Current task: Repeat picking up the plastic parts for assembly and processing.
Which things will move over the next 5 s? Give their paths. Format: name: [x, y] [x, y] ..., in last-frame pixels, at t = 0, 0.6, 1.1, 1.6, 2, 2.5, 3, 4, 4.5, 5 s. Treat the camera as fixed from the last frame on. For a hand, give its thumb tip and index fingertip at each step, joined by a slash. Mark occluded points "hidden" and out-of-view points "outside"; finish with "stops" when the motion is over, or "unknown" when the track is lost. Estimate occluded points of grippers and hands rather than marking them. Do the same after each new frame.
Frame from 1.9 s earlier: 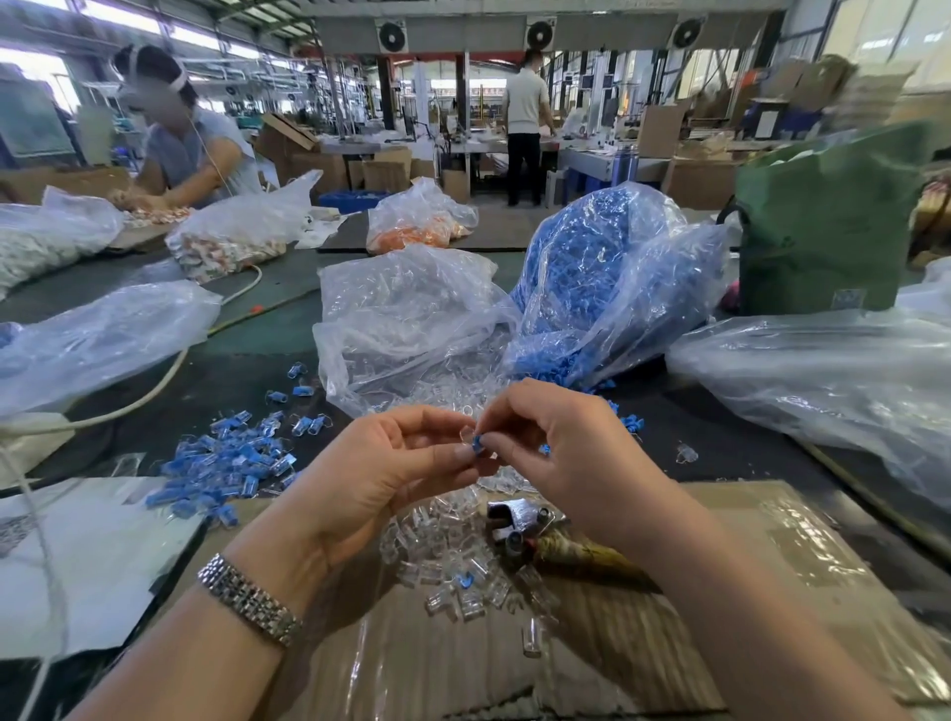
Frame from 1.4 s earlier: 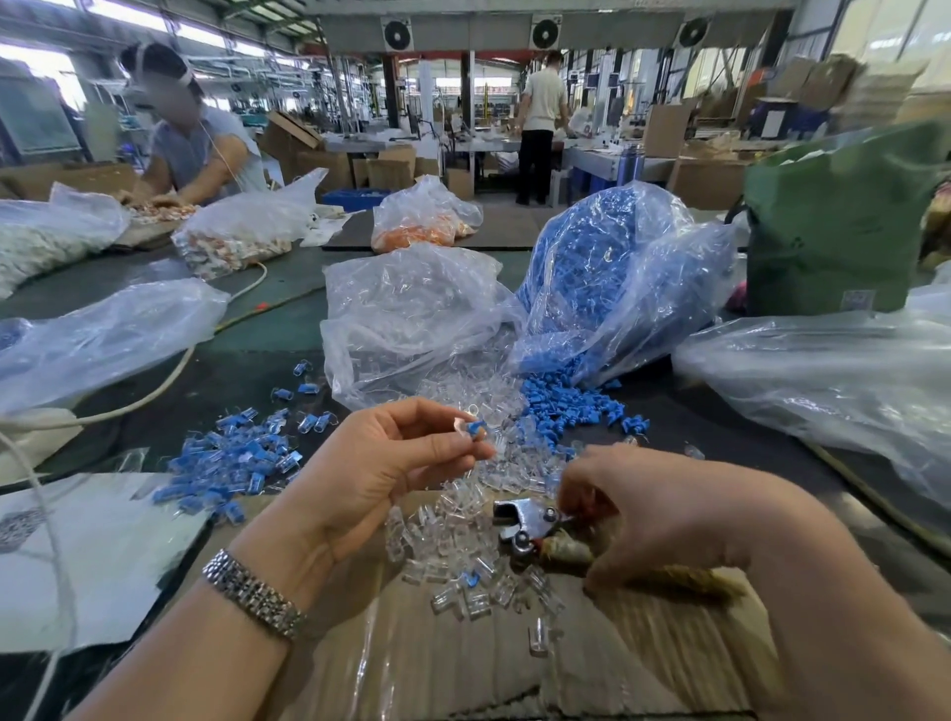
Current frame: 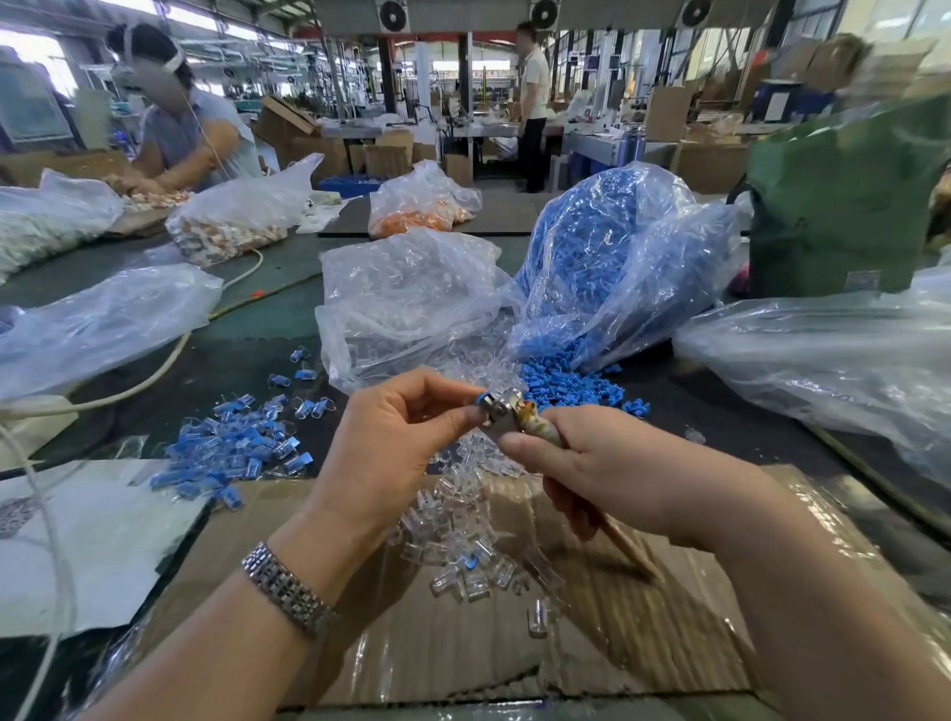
pliers with red and taped yellow handles: [541, 431] [565, 514] [576, 520] [576, 520] [576, 520] [576, 520] [576, 520] [568, 430] [550, 430] [534, 427]
clear plastic housing: hidden hidden [441, 444] [455, 431] [462, 423] [473, 429] [481, 429] [463, 391] [483, 399] [474, 399]
small blue plastic insert: hidden hidden hidden hidden [507, 403] [486, 424] [492, 429] [457, 382] [480, 388] [471, 392]
left hand: [484, 418]/[485, 399] [435, 447]/[432, 447] [443, 437]/[434, 449] [448, 426]/[439, 437] [462, 418]/[451, 426] [481, 415]/[480, 430] [481, 455]/[489, 426] [454, 408]/[461, 380] [481, 410]/[486, 383] [474, 408]/[480, 386]
right hand: [497, 440]/[546, 468] [548, 550]/[563, 496] [603, 418]/[574, 381] [564, 426]/[563, 426] [516, 400]/[511, 392] [498, 423]/[490, 412] [498, 428]/[501, 418] [556, 464]/[575, 477] [526, 450]/[558, 481] [490, 445]/[542, 465]

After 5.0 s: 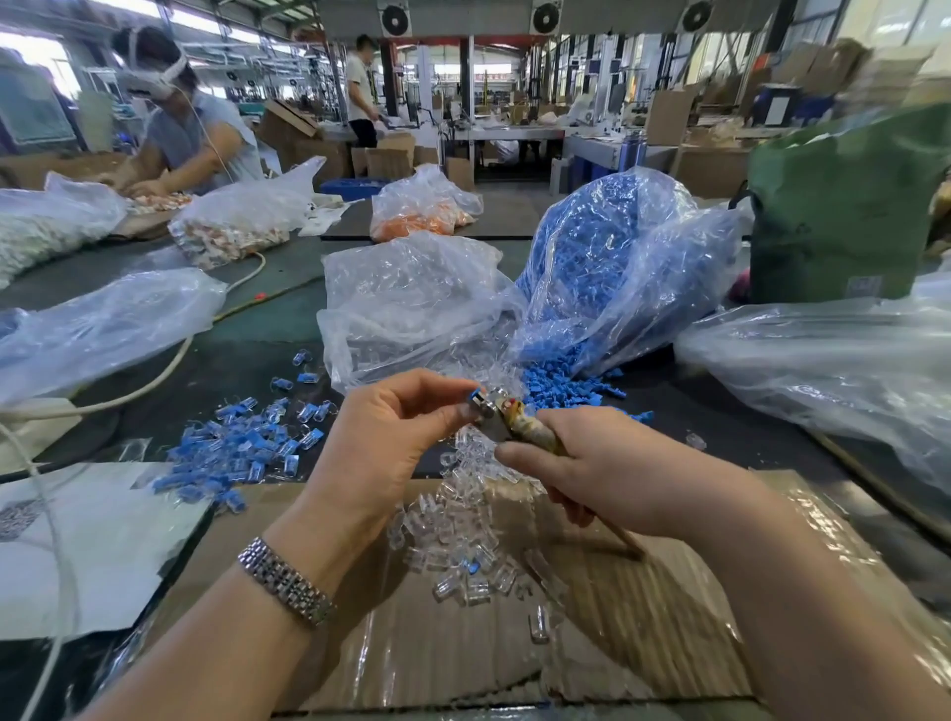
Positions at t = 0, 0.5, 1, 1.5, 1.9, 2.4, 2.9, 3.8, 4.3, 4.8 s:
pliers with red and taped yellow handles: [535, 433] [563, 522] [571, 528] [571, 528] [571, 528] [571, 528] [568, 526] [551, 432] [537, 436] [564, 510]
clear plastic housing: hidden hidden hidden [449, 411] [473, 411] [480, 421] [480, 414] [486, 408] [481, 413] hidden
small blue plastic insert: hidden hidden hidden hidden [493, 402] [489, 426] [472, 407] [485, 399] [482, 406] hidden
left hand: [475, 413]/[481, 391] [444, 439]/[446, 433] [452, 462]/[460, 446] [445, 423]/[453, 409] [460, 424]/[473, 404] [474, 446]/[488, 414] [462, 430]/[473, 406] [482, 416]/[487, 389] [479, 419]/[485, 397] [344, 432]/[366, 415]
right hand: [491, 450]/[543, 470] [557, 563]/[569, 499] [602, 413]/[587, 402] [566, 406]/[557, 403] [503, 401]/[499, 396] [495, 423]/[486, 417] [577, 562]/[564, 501] [528, 448]/[563, 483] [502, 449]/[544, 462] [567, 550]/[581, 508]

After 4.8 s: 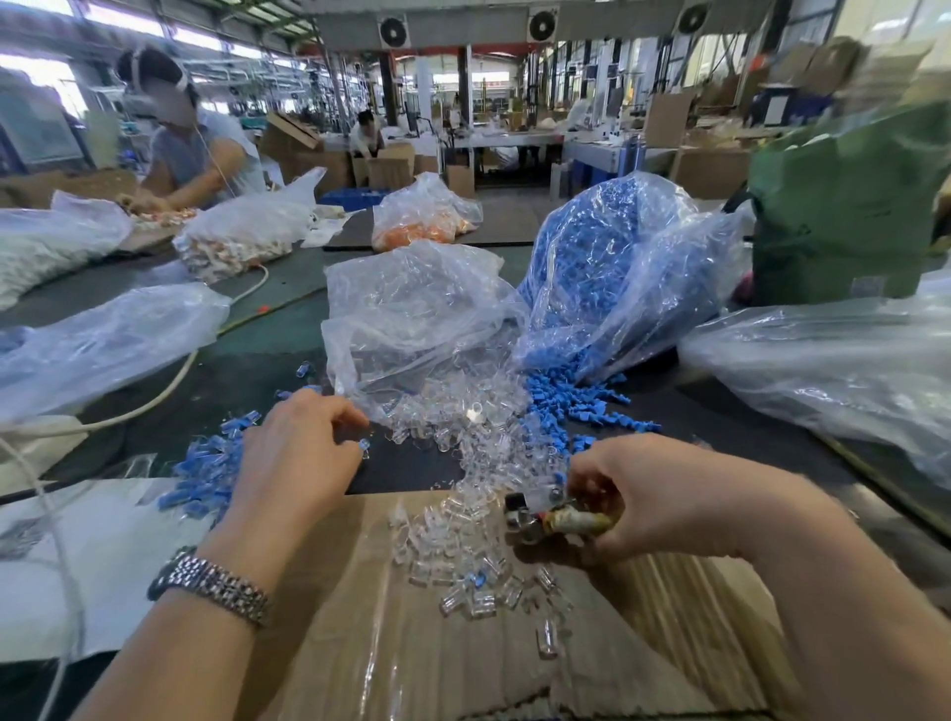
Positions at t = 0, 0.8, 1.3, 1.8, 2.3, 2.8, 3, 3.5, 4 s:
pliers with red and taped yellow handles: [571, 520] [584, 550] [584, 550] [584, 550] [584, 550] [584, 550] [584, 550] [586, 547] [578, 450]
clear plastic housing: hidden hidden [433, 438] [458, 441] [488, 453] [486, 435] [489, 439] [478, 427] [477, 408]
small blue plastic insert: hidden hidden hidden hidden [496, 448] [493, 430] [495, 434] [484, 421] [472, 399]
left hand: [348, 444]/[370, 427] [405, 442]/[418, 439] [429, 438]/[435, 429] [452, 445]/[459, 436] [483, 458]/[484, 445] [491, 454]/[498, 426] [490, 455]/[500, 427] [478, 443]/[483, 422] [465, 427]/[473, 401]
right hand: [574, 561]/[588, 518] [603, 459]/[586, 453] [583, 450]/[560, 454] [581, 431]/[577, 424] [505, 445]/[487, 436] [500, 431]/[498, 423] [503, 434]/[500, 430] [595, 598]/[591, 519] [576, 479]/[576, 490]

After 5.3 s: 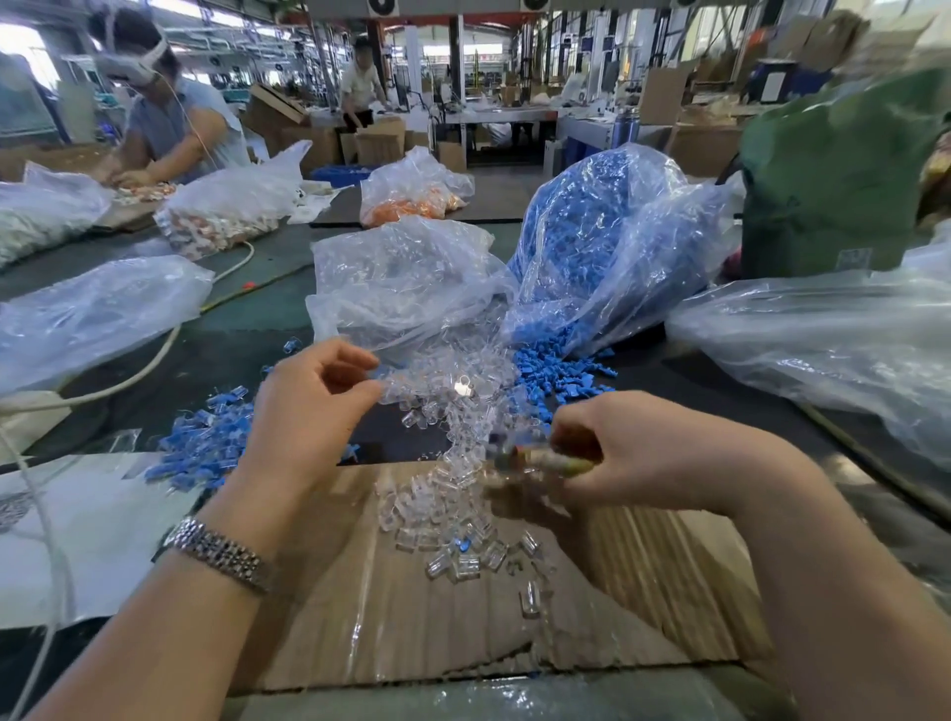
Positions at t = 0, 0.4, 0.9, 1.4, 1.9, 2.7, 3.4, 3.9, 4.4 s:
pliers with red and taped yellow handles: [556, 462] [554, 490] [563, 504] [563, 504] [563, 504] [567, 507] [556, 410] [542, 413] [549, 440]
clear plastic housing: hidden hidden [426, 397] [461, 389] [474, 398] [461, 386] [472, 376] [476, 389] [415, 373]
small blue plastic insert: hidden hidden hidden hidden [506, 388] [473, 383] [469, 368] [479, 380] [411, 367]
left hand: [381, 383]/[380, 369] [419, 414]/[419, 398] [427, 400]/[435, 384] [448, 399]/[459, 383] [468, 408]/[481, 389] [465, 400]/[473, 379] [465, 388]/[470, 362] [478, 398]/[483, 368] [416, 380]/[417, 361]
right hand: [540, 493]/[571, 469] [545, 530]/[545, 473] [607, 401]/[591, 391] [567, 422]/[560, 412] [518, 387]/[501, 381] [577, 555]/[574, 475] [525, 428]/[562, 462] [515, 426]/[554, 459] [530, 471]/[573, 463]

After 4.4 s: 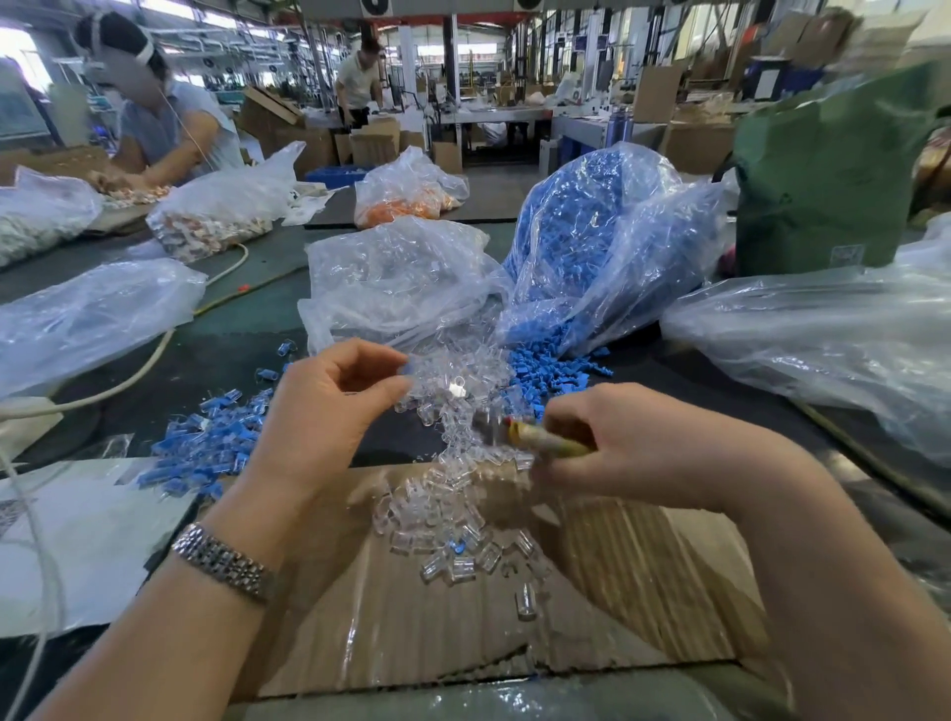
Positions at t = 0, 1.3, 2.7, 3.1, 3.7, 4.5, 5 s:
pliers with red and taped yellow handles: [544, 440] [566, 510] [566, 510] [560, 502] [548, 411] [531, 416] [551, 494]
clear plastic housing: hidden [425, 402] [467, 398] [450, 383] [472, 381] [463, 392] hidden
small blue plastic insert: hidden hidden [480, 397] [456, 377] [468, 371] [469, 383] hidden
left hand: [410, 381]/[410, 363] [422, 410]/[426, 385] [468, 412]/[481, 391] [450, 395]/[459, 371] [464, 393]/[472, 362] [468, 398]/[476, 375] [336, 412]/[362, 398]
right hand: [525, 472]/[568, 463] [607, 419]/[586, 411] [509, 427]/[518, 395] [566, 524]/[551, 480] [519, 430]/[561, 458] [486, 431]/[543, 452] [547, 536]/[550, 477]

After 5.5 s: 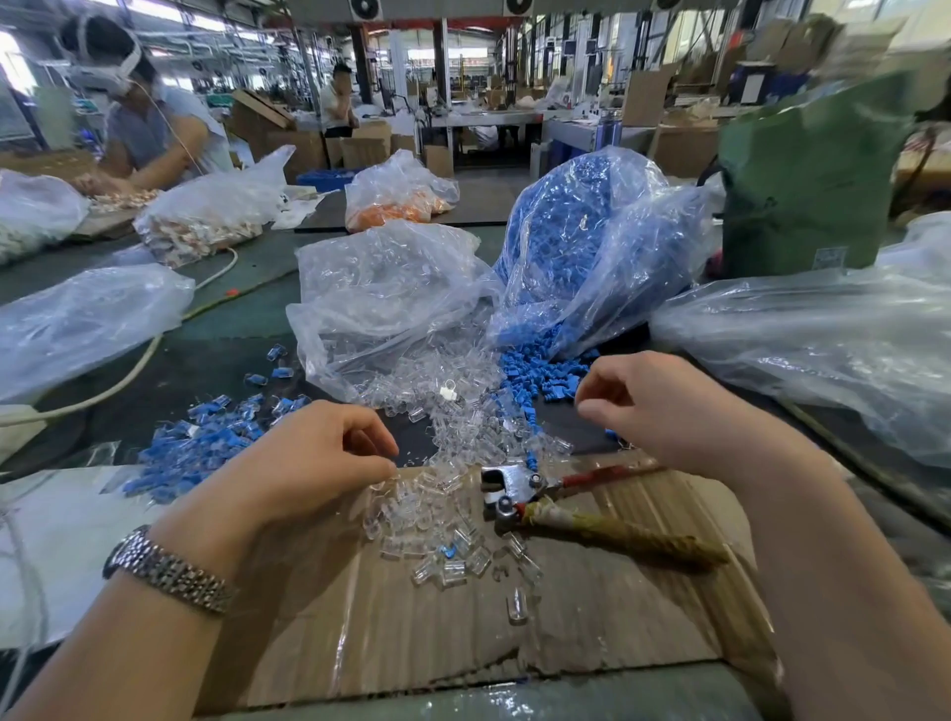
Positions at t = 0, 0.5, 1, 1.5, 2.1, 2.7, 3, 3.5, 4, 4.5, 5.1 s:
pliers with red and taped yellow handles: [559, 507] [559, 507] [559, 507] [559, 507] [556, 510] [544, 419] [539, 420] [523, 414] [555, 498] [573, 510] [573, 510]
clear plastic housing: hidden [391, 441] [446, 402] [457, 406] [443, 400] [463, 396] [471, 399] [462, 400] hidden hidden hidden
small blue plastic insert: hidden hidden [507, 399] [469, 409] [454, 396] [458, 387] [468, 390] [460, 391] hidden hidden hidden
left hand: [399, 466]/[401, 459] [387, 431]/[400, 428] [439, 436]/[447, 397] [464, 429]/[470, 393] [445, 417]/[448, 390] [456, 411]/[452, 380] [466, 413]/[461, 396] [459, 408]/[458, 395] [265, 410]/[273, 394] [322, 426]/[343, 427] [426, 416]/[434, 396]
right hand: [572, 404]/[577, 409] [522, 465]/[512, 459] [508, 404]/[514, 401] [478, 409]/[467, 404] [560, 567]/[549, 487] [520, 446]/[551, 462] [507, 440]/[548, 457] [476, 429]/[529, 449] [545, 543]/[564, 486] [627, 371]/[616, 372] [596, 410]/[595, 414]

